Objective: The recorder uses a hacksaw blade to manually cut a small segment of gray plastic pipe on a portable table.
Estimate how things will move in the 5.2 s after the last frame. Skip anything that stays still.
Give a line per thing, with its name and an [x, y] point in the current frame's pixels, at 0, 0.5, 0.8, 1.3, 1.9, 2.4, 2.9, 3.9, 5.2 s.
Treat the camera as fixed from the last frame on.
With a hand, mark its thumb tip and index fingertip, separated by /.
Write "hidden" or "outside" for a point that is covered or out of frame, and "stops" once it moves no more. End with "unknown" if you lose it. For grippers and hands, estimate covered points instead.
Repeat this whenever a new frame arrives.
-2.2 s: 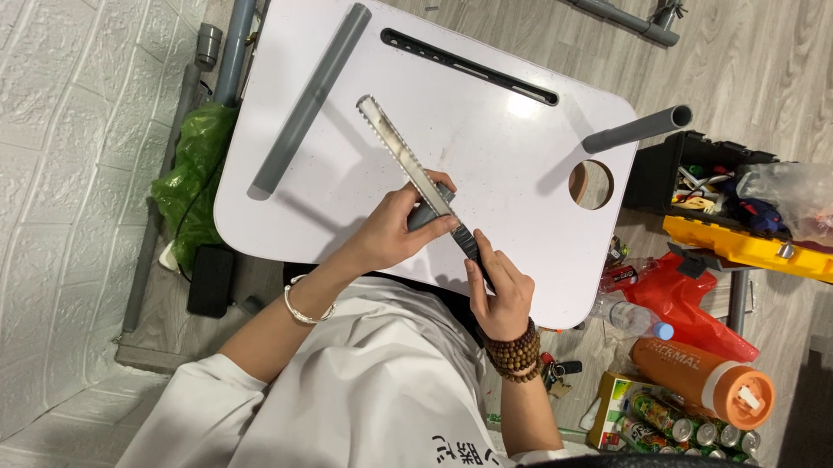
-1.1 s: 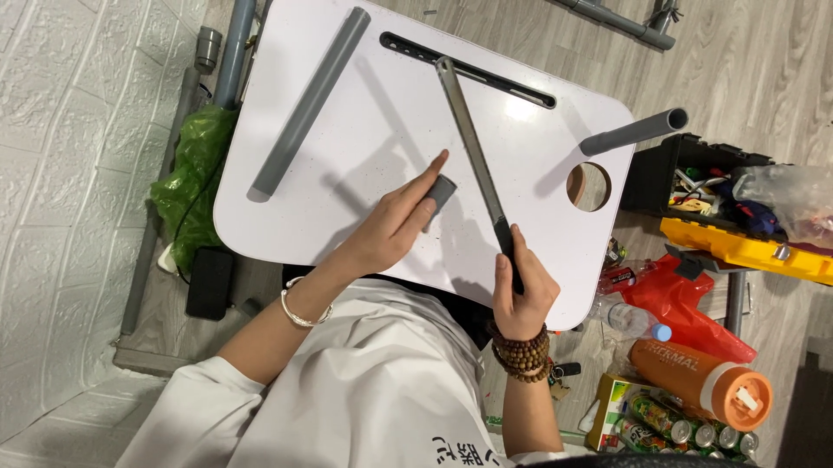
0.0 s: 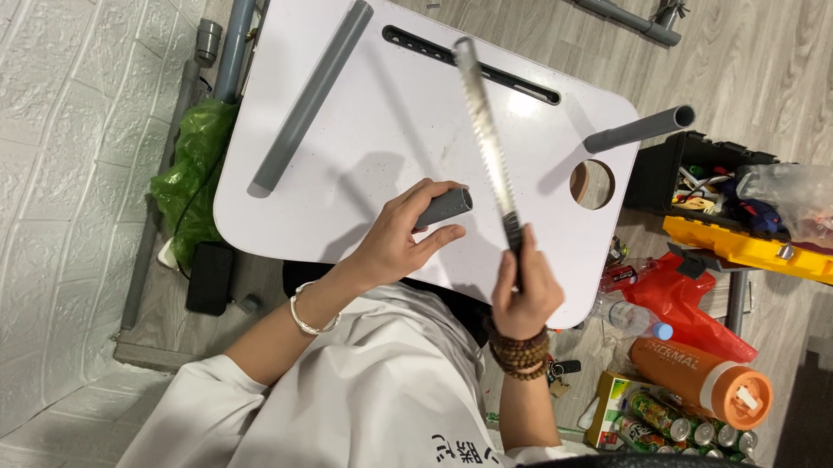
hacksaw blade with black handle: [495, 166] [434, 195] [492, 167] [485, 176] [423, 217] [491, 167] [476, 184] [516, 162] [489, 175]
short gray plastic pipe segment: [441, 208] [444, 194] [445, 207] [441, 192] [421, 202] [434, 216] [431, 198] [430, 209] [416, 180]
left hand: [463, 227]/[460, 185] [443, 229]/[448, 174] [452, 223]/[456, 187] [442, 209]/[436, 186] [415, 202]/[440, 153] [428, 212]/[458, 173] [434, 202]/[448, 167] [449, 222]/[458, 186] [433, 199]/[418, 149]
right hand: [506, 250]/[522, 225] [474, 263]/[486, 234] [505, 248]/[519, 221] [506, 256]/[519, 230] [476, 277]/[482, 248] [505, 252]/[519, 226] [500, 261]/[512, 235] [518, 247]/[534, 221] [495, 256]/[500, 226]

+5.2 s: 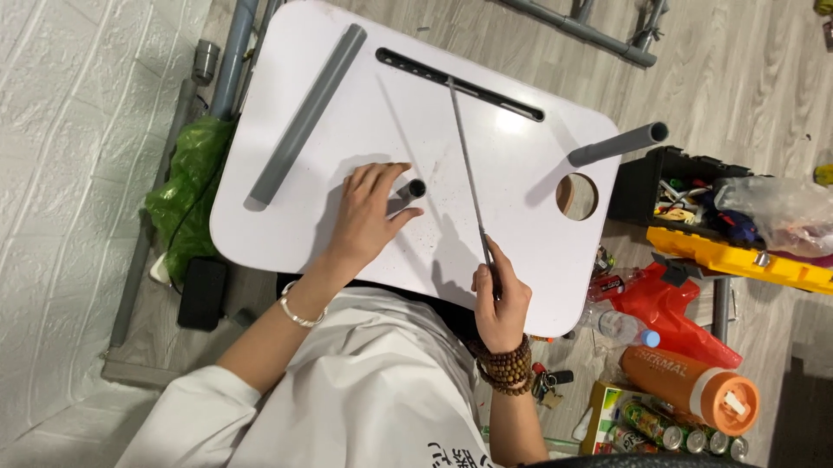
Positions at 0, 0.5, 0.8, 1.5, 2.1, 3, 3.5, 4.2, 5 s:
hacksaw blade with black handle: [472, 189] [498, 195] [535, 224] stops
short gray plastic pipe segment: [405, 196] [455, 216] stops
left hand: [422, 214]/[406, 167] [408, 207]/[399, 165] [500, 252]/[504, 186] [444, 187]/[476, 199] [505, 363]/[521, 291] [525, 352]/[547, 286] [537, 333]/[548, 271] [537, 298]/[549, 236] [536, 285]/[558, 206]
right hand: [484, 265]/[487, 237] [474, 258]/[494, 229] [496, 228]/[423, 199] [528, 254]/[530, 194] [624, 226]/[582, 161] [593, 273]/[568, 209] [603, 267]/[543, 213] [583, 272]/[533, 219] [553, 298]/[542, 228]

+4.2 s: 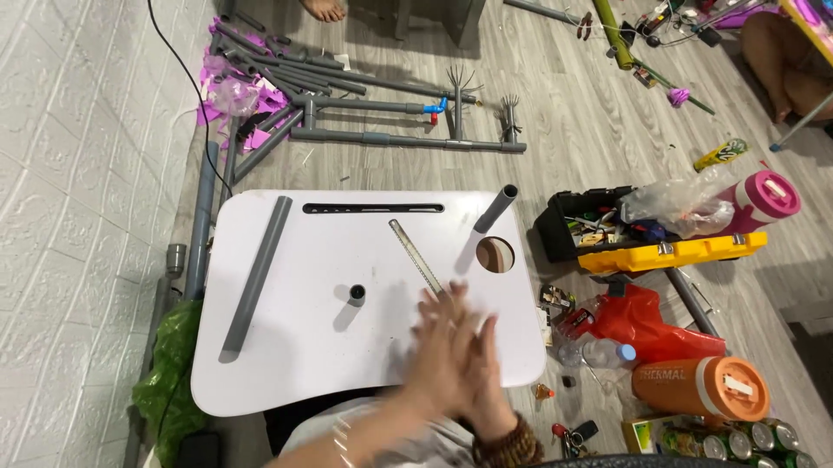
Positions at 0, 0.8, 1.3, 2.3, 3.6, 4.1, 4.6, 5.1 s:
left hand: [463, 346]/[457, 293] [437, 331]/[434, 267] [429, 334]/[428, 269] [417, 422]/[379, 420] unknown
right hand: [499, 312]/[451, 285] [477, 341]/[453, 289] [413, 365]/[423, 312] outside/[401, 460] outside outside/[408, 466] outside/[404, 467] [408, 435]/[425, 417]

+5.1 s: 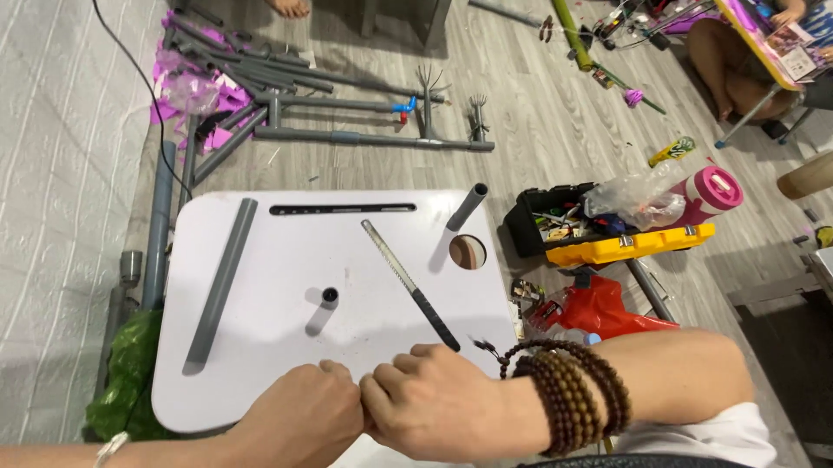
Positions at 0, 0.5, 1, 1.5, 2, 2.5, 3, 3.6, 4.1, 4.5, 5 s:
hacksaw blade with black handle: [410, 285] [410, 285] [410, 285] [410, 285] [399, 284] [411, 271] [403, 270] [394, 278] [378, 297] [378, 299] [361, 305]
short gray plastic pipe segment: [329, 299] [329, 299] [329, 299] [329, 299] [329, 299] [320, 298] [263, 293] [295, 304] [304, 314] [309, 313] [314, 315]
left hand: [322, 422]/[307, 418] outside outside/[371, 447] outside [305, 330]/[299, 293] [322, 307]/[314, 283] [269, 301]/[256, 283] [298, 315]/[286, 290] [283, 314]/[295, 282] [296, 315]/[298, 281] [306, 317]/[307, 285]
right hand: [375, 430]/[392, 410] outside/[416, 456] [356, 463]/[351, 410] [355, 465]/[386, 432] [420, 333]/[436, 313] [440, 324]/[444, 317] [443, 313]/[444, 307] [424, 342]/[424, 336] [409, 365]/[401, 351] [406, 368]/[401, 353] [394, 372]/[392, 358]

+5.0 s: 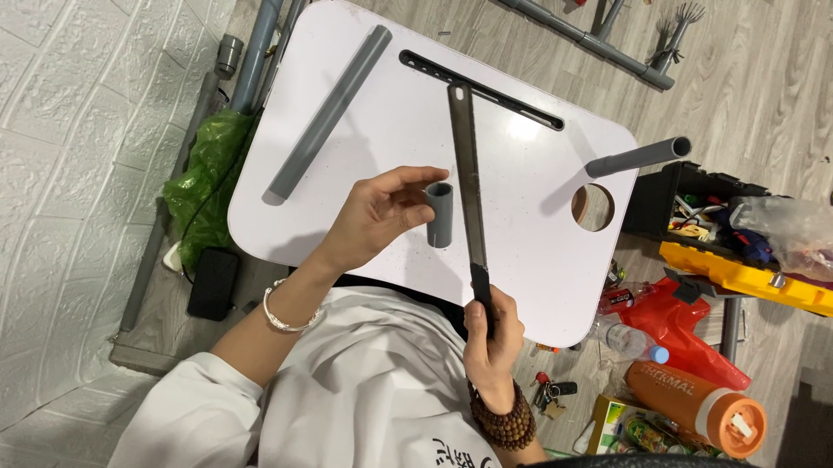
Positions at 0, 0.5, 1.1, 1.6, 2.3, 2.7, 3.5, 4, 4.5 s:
hacksaw blade with black handle: [474, 221] [493, 223] [452, 214] [438, 194] [435, 194] [440, 205] [432, 210] [443, 205] [445, 205]
short gray plastic pipe segment: [440, 214] [441, 217] [437, 219] [436, 216] [432, 213] [423, 196] [413, 193] stops
left hand: [431, 213]/[442, 176] [439, 226]/[446, 193] [441, 228]/[443, 198] [432, 218]/[432, 194] [430, 217]/[431, 190] [433, 214]/[430, 184] [425, 206]/[420, 181] stops
right hand: [477, 304]/[479, 289] [481, 311]/[489, 291] [464, 300]/[478, 272] [449, 296]/[466, 260] [449, 293]/[462, 256] [455, 297]/[462, 260] [455, 290]/[459, 251] [463, 284]/[467, 249] [465, 280]/[469, 250]

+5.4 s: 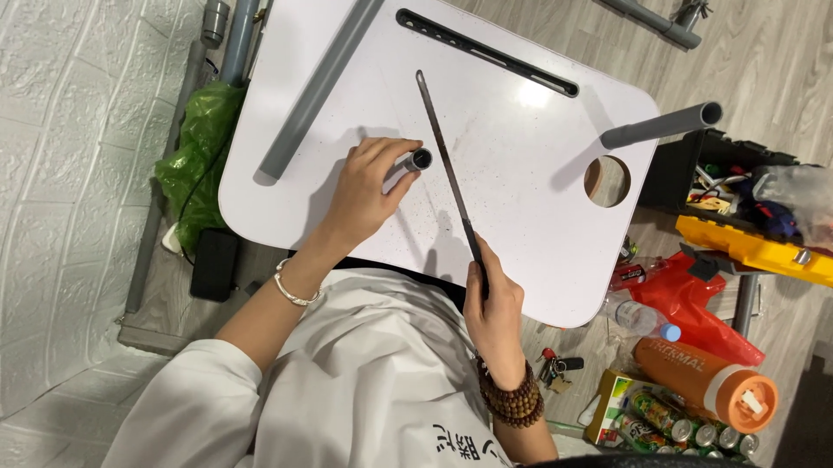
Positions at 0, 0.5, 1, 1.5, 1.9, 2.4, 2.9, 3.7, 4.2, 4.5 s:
hacksaw blade with black handle: [456, 189] [457, 187] [435, 189] stops
left hand: [418, 176]/[418, 149] [416, 180]/[416, 140] [405, 174]/[412, 147] [420, 175]/[418, 152] [422, 176]/[420, 153] [424, 174]/[421, 152] [422, 174]/[419, 153] [401, 187]/[392, 168] [423, 172]/[421, 163] [424, 174]/[421, 160]
right hand: [475, 265]/[477, 234] [476, 269]/[478, 234] [452, 278]/[467, 229] [441, 289]/[465, 233] [440, 280]/[461, 235] [441, 279]/[462, 232] [440, 276]/[460, 231] stops

